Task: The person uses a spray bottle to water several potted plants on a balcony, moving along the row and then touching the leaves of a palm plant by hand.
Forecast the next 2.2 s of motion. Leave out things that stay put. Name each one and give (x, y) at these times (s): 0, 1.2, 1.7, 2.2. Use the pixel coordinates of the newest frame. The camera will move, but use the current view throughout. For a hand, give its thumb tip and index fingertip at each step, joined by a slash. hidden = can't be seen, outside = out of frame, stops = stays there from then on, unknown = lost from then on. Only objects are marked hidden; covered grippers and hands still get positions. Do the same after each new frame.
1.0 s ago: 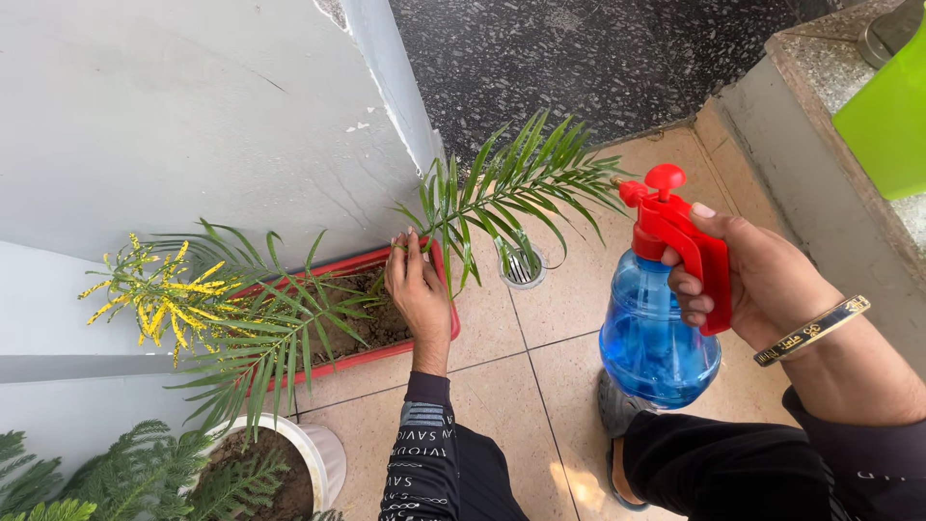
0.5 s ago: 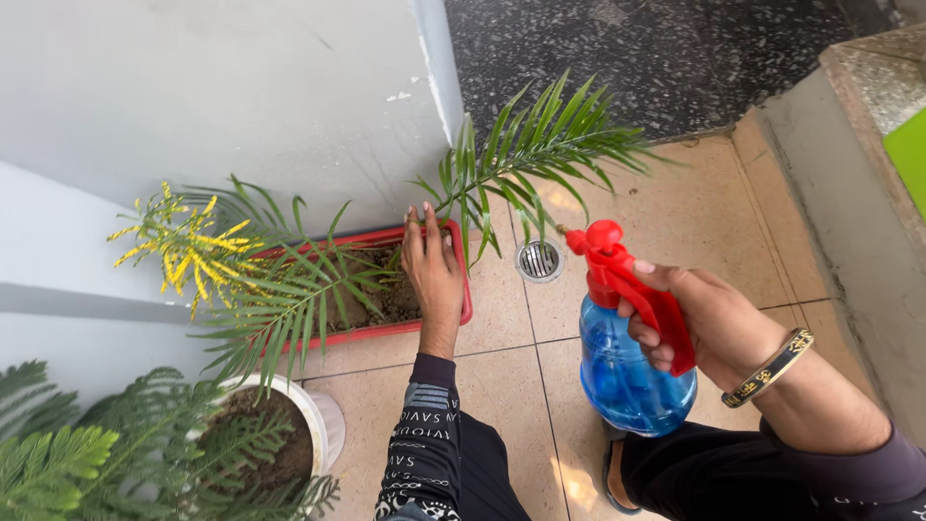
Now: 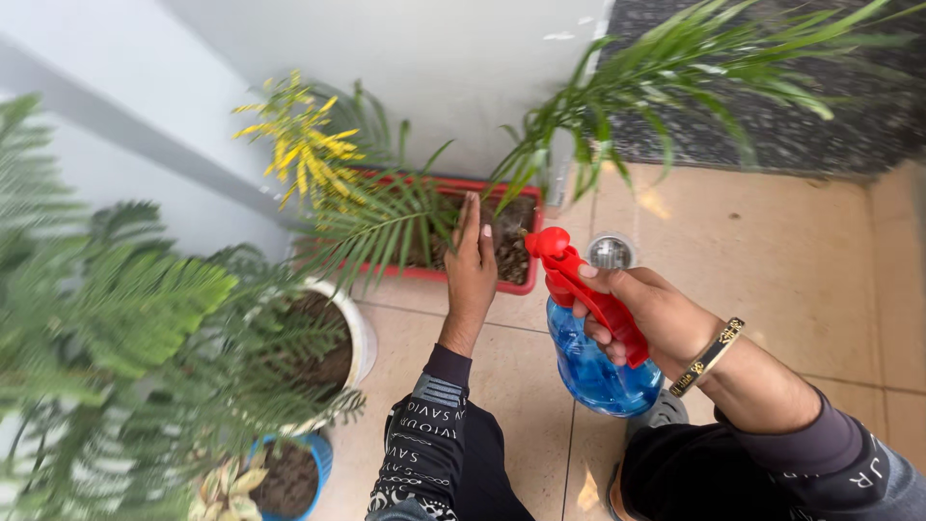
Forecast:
blue spray bottle with red pump top: (598, 336) (507, 360) (473, 355) (475, 341)
left hand: (485, 228)/(473, 191) (338, 281)/(351, 260) (303, 280)/(314, 252) (316, 262)/(324, 252)
right hand: (588, 266)/(586, 311) (530, 317)/(522, 359) (504, 325)/(494, 368) (498, 304)/(490, 346)

